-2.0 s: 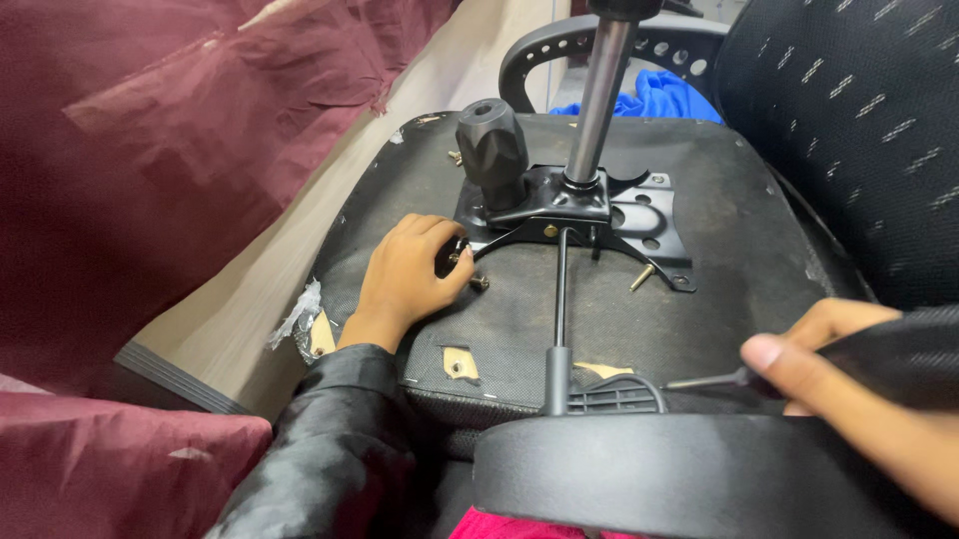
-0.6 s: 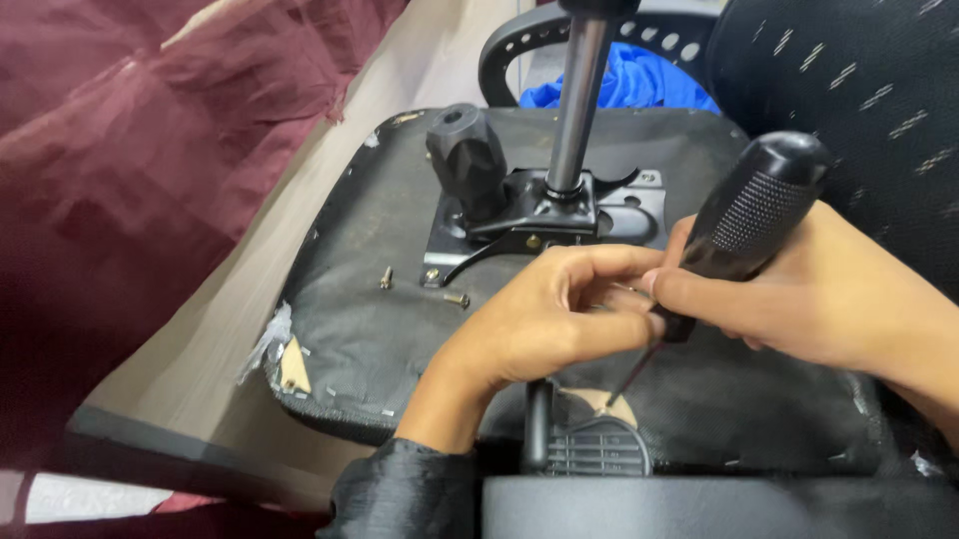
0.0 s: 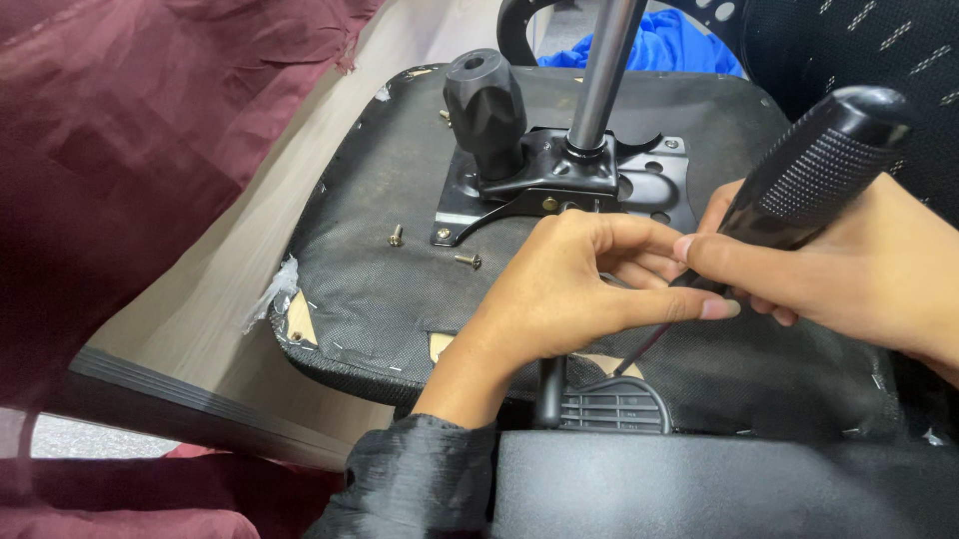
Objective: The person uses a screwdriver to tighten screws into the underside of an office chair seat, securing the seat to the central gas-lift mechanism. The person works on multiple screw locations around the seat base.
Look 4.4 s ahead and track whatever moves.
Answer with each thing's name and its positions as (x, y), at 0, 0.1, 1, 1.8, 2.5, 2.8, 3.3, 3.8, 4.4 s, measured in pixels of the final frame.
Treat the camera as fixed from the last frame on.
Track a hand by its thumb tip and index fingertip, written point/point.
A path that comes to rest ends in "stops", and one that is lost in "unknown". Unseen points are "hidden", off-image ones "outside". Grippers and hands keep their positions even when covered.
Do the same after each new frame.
black-handled screwdriver: (757, 228) (763, 224) (766, 236) (722, 227) (727, 229) (725, 226) (718, 220) (701, 218) (695, 215)
left hand: (711, 313)/(705, 265) (711, 314)/(706, 266) (706, 318)/(706, 273) (702, 345)/(692, 303) (703, 326)/(697, 310) (704, 321)/(669, 320) (697, 317)/(695, 299) (684, 307)/(686, 295) (685, 303)/(678, 278)
right hand: (681, 245)/(710, 270) (682, 243)/(710, 268) (684, 256)/(714, 270) (852, 58)/(707, 155) (786, 58)/(752, 164) (769, 60)/(753, 151) (769, 60)/(751, 156) (735, 46)/(723, 152) (680, 121)/(690, 142)

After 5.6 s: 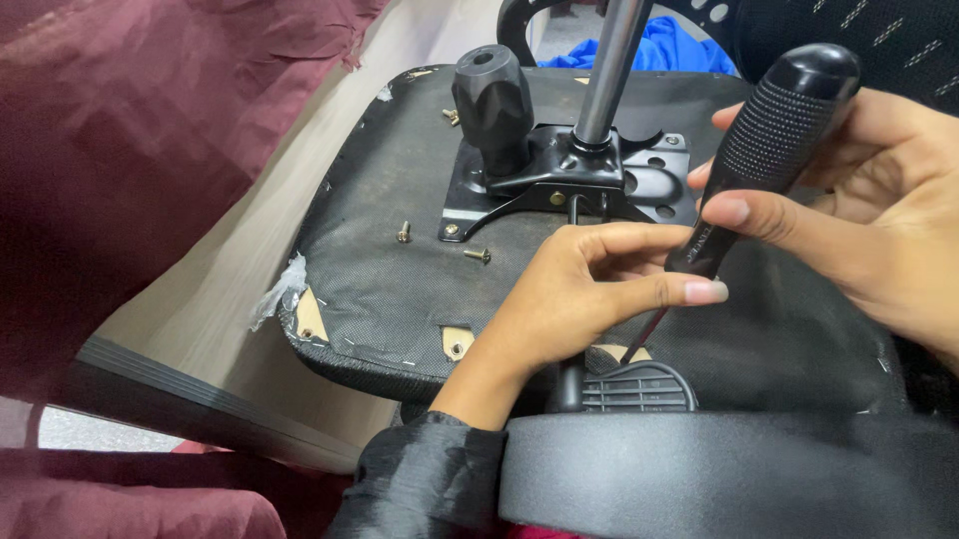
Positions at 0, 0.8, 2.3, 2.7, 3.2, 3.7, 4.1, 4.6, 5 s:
black-handled screwdriver: (737, 195) (737, 198) (749, 221) (732, 205) (750, 210) (744, 203) (716, 216) (703, 195) (733, 225)
left hand: (700, 296)/(707, 250) (699, 292)/(702, 251) (706, 315)/(716, 269) (695, 291)/(705, 265) (694, 300)/(703, 264) (700, 297)/(704, 264) (695, 312)/(714, 296) (698, 284)/(690, 278) (708, 319)/(718, 282)
right hand: (721, 206)/(731, 132) (725, 209)/(721, 133) (803, 87)/(783, 172) (765, 85)/(720, 118) (740, 100)/(751, 153) (735, 111)/(779, 165) (752, 193)/(783, 182) (766, 22)/(715, 132) (768, 52)/(763, 177)

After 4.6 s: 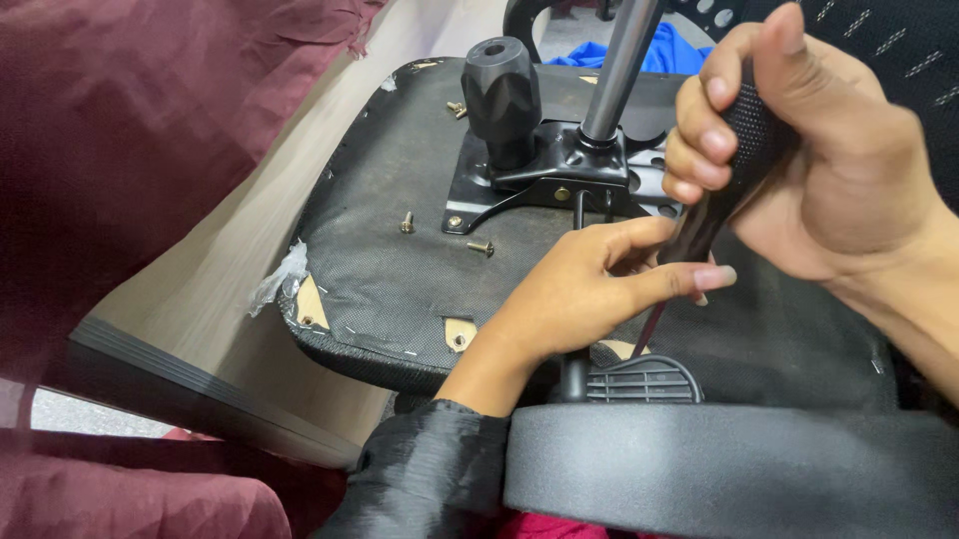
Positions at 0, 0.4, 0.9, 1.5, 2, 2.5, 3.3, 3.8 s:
black-handled screwdriver: (722, 192) (756, 221) (727, 195) (719, 194) (715, 195) (710, 205) (703, 196) (722, 206)
left hand: (713, 281)/(701, 276) (726, 314)/(733, 279) (707, 305)/(712, 274) (700, 291)/(689, 266) (700, 286)/(705, 250) (706, 310)/(693, 263) (704, 275)/(718, 233) (700, 317)/(716, 261)
right hand: (799, 20)/(739, 129) (803, 48)/(792, 173) (795, 34)/(761, 138) (788, 85)/(694, 129) (740, 207)/(710, 144) (727, 223)/(701, 147) (757, 179)/(715, 125) (733, 245)/(721, 167)

